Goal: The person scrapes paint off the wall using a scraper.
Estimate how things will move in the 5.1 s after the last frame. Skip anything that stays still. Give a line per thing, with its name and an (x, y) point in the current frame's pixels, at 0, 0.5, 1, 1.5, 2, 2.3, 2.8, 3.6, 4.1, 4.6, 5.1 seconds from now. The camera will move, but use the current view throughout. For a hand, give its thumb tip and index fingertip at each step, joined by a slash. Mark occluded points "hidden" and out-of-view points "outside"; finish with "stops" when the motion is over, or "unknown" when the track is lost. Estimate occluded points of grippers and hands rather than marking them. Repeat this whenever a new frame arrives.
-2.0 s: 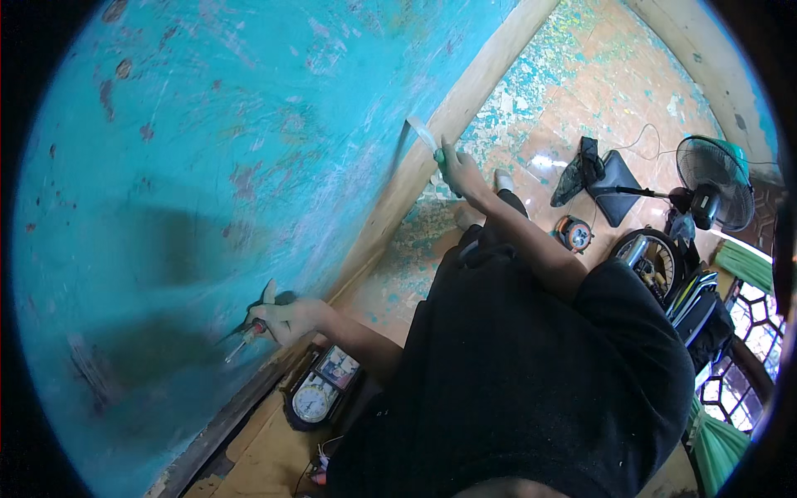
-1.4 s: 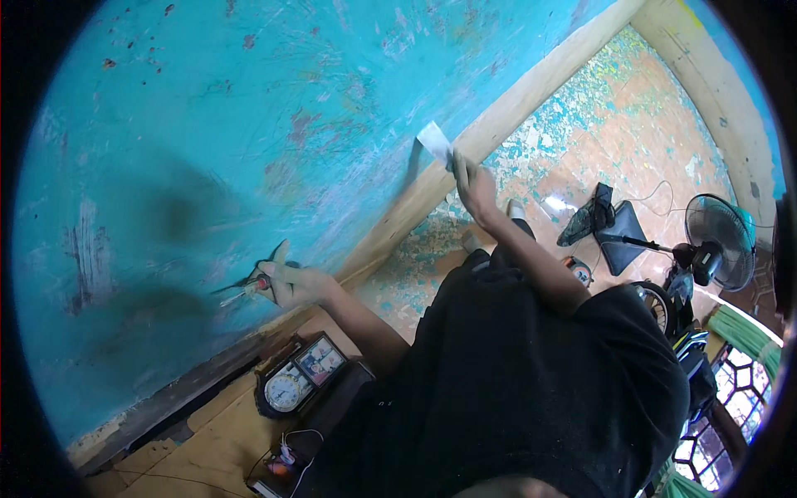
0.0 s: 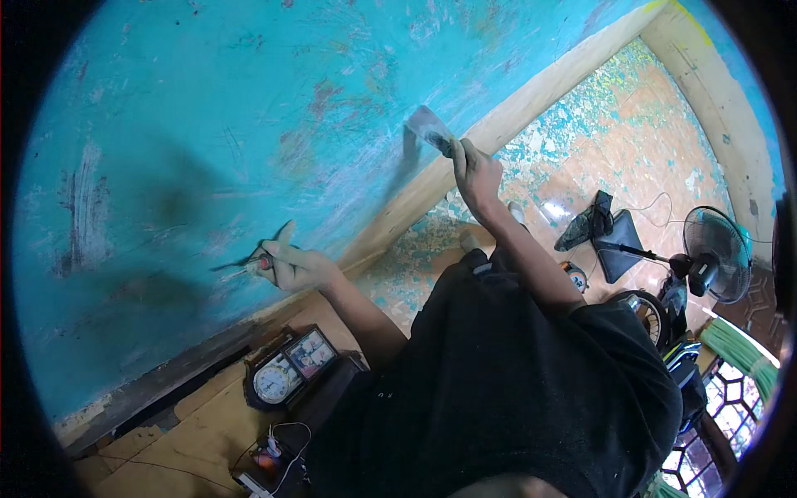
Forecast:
metal paint scraper with green handle: (441, 138) (436, 139) (432, 135) (454, 137) (457, 132) (439, 136) (468, 129) (471, 123) (443, 124) (443, 136) (441, 146)
right hand: (455, 143)/(458, 155) (449, 144)/(453, 157) (447, 140)/(453, 153) (463, 142)/(473, 156) (469, 139)/(475, 148) (454, 142)/(462, 149) (477, 132)/(474, 139) (480, 125)/(482, 138) (459, 129)/(460, 137) (455, 140)/(462, 151) (449, 156)/(452, 161)

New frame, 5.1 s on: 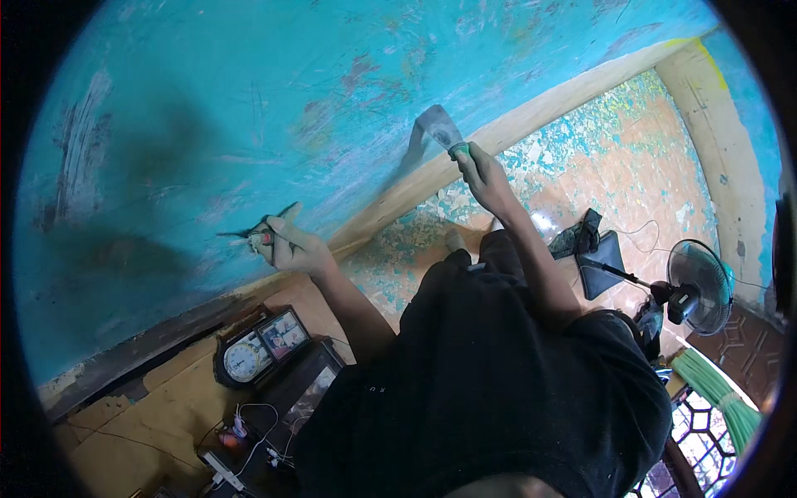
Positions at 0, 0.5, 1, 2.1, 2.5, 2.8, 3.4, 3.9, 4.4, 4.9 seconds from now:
metal paint scraper with green handle: (452, 142) (460, 136) (432, 131) (477, 109) (472, 107) (459, 109) (413, 135) (420, 132) (470, 108) (469, 109)
screwdriver with red and black handle: (264, 239) (265, 235) (264, 233) (255, 237) (257, 232) (260, 230) (261, 233) (259, 233) (258, 235) (262, 208)
left hand: (272, 220)/(294, 204) (274, 217)/(294, 201) (275, 218)/(297, 200) (269, 224)/(289, 204) (270, 222)/(290, 202) (273, 220)/(292, 200) (271, 224)/(287, 201) (271, 219)/(292, 197) (273, 223)/(292, 203) (288, 197)/(308, 174)
right hand: (458, 153)/(459, 158) (465, 153)/(474, 159) (451, 146)/(458, 151) (482, 124)/(490, 133) (479, 124)/(488, 132) (466, 126)/(478, 134) (420, 152)/(434, 154) (434, 147)/(450, 152) (476, 120)/(481, 137) (475, 123)/(484, 144)

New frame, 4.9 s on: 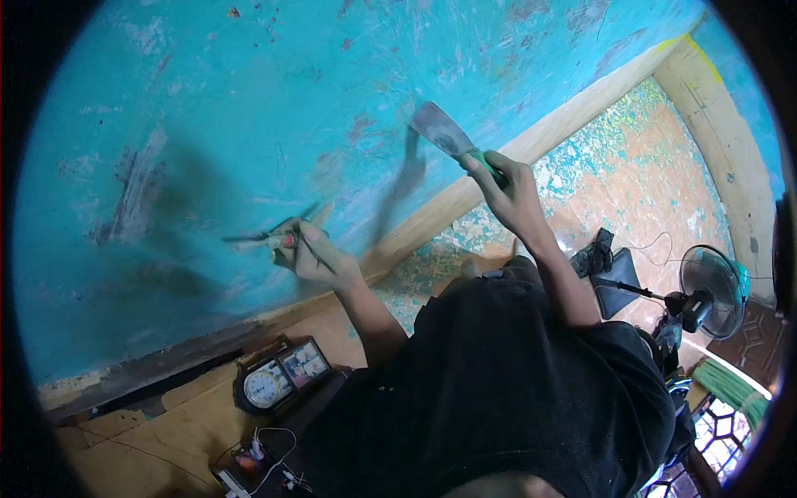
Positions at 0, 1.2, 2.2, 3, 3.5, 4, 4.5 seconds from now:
metal paint scraper with green handle: (461, 147) (467, 140) (420, 170) (449, 174) (440, 172) (427, 166) (457, 135)
screwdriver with red and black handle: (283, 242) (291, 243) (296, 242) (301, 240) (302, 238) (310, 235) (298, 243)
left hand: (305, 232)/(322, 212) (312, 227)/(331, 210) (314, 223)/(332, 206) (320, 220)/(339, 209) (322, 221)/(339, 209) (327, 219)/(341, 209) (314, 227)/(328, 218)
right hand: (467, 160)/(478, 177) (473, 151)/(479, 168) (429, 179)/(441, 187) (453, 186)/(469, 200) (452, 183)/(471, 194) (433, 181)/(448, 188) (468, 147)/(464, 159)

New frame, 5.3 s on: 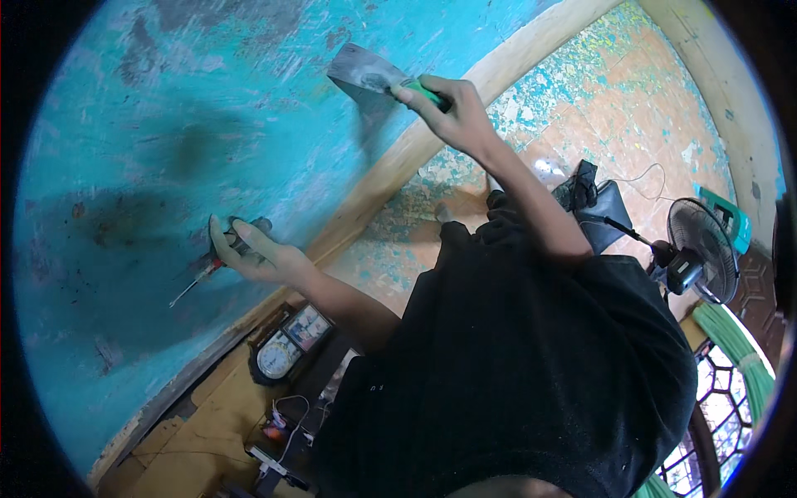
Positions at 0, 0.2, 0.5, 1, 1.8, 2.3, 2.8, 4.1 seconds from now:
metal paint scraper with green handle: (397, 82) (462, 69) (423, 81) (457, 68) (406, 77) (418, 80) (428, 96) (410, 138)
screwdriver with red and black handle: (212, 266) (216, 268) (219, 267) (218, 266) (221, 261) (230, 247) (238, 239) (266, 250)
left hand: (236, 225)/(217, 215) (247, 215)/(215, 220) (249, 216)/(211, 231) (253, 210)/(214, 223) (260, 210)/(220, 214) (275, 203)/(236, 195) (280, 201)/(242, 191) (291, 236)/(288, 216)
right hand: (402, 95)/(416, 106) (465, 78)/(474, 95) (429, 90)/(443, 98) (458, 78)/(471, 91) (410, 95)/(427, 99) (418, 96)/(432, 97) (425, 108)/(436, 117) (412, 148)/(435, 151)

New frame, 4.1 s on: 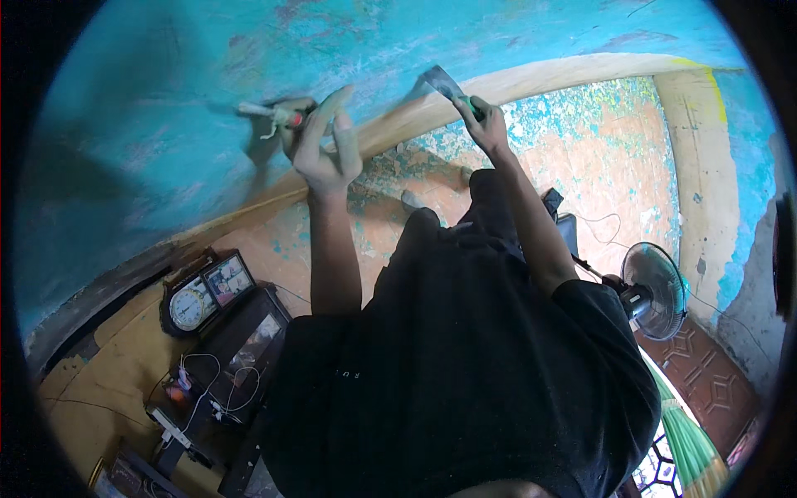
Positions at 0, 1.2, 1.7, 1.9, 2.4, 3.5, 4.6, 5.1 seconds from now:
metal paint scraper with green handle: (453, 92) (471, 84) (473, 62) (484, 30) (530, 35) (573, 0) (624, 13) (602, 25)
screwdriver with red and black handle: (291, 120) (249, 162) (255, 178) (267, 155) (339, 80) (411, 68) (437, 58) (448, 41)
left hand: (340, 111)/(344, 89) (282, 151)/(282, 134) (286, 161)/(283, 144) (301, 136)/(298, 120) (382, 66)/(370, 50) (442, 69)/(429, 53) (465, 68)/(451, 48) (474, 54)/(473, 37)
right hand: (454, 101)/(468, 114) (468, 90)/(467, 99) (477, 69)/(468, 88) (490, 38)/(487, 57) (536, 41)/(527, 54) (587, 14)/(571, 32) (633, 32)/(617, 44) (608, 39)/(596, 51)

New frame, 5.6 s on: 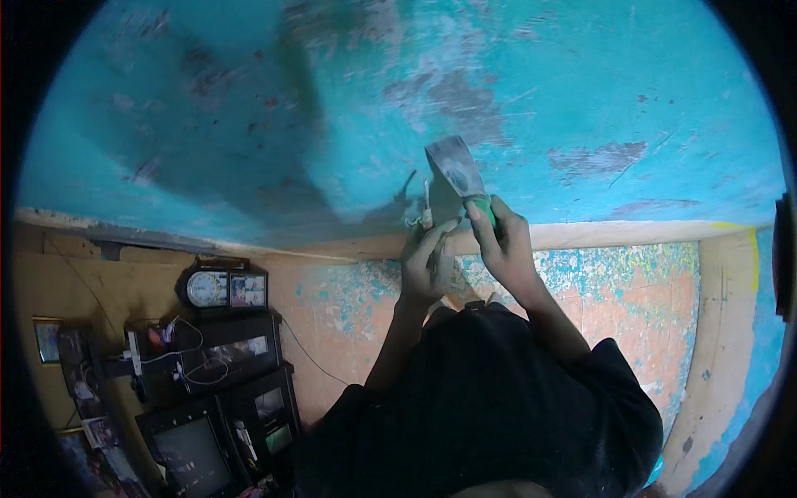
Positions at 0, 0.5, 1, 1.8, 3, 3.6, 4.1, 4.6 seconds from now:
metal paint scraper with green handle: (470, 188) (439, 223) (364, 222) (332, 192) (340, 218) (330, 224) (323, 202) (321, 223)
screwdriver with red and black handle: (427, 217) (458, 204) (491, 191) (555, 164) (553, 164) (557, 159) (563, 159) (564, 163)
left hand: (446, 241)/(450, 222) (439, 239)/(439, 214) (360, 248)/(380, 231) (329, 222)/(312, 201) (339, 245)/(322, 224) (330, 241)/(315, 224) (328, 224)/(307, 207) (325, 238)/(306, 223)
right hand: (472, 211)/(476, 217) (465, 214)/(443, 200) (497, 188)/(476, 198) (569, 160)/(539, 159) (566, 159)/(540, 163) (570, 157)/(541, 161) (575, 155)/(549, 158) (577, 161)/(552, 158)

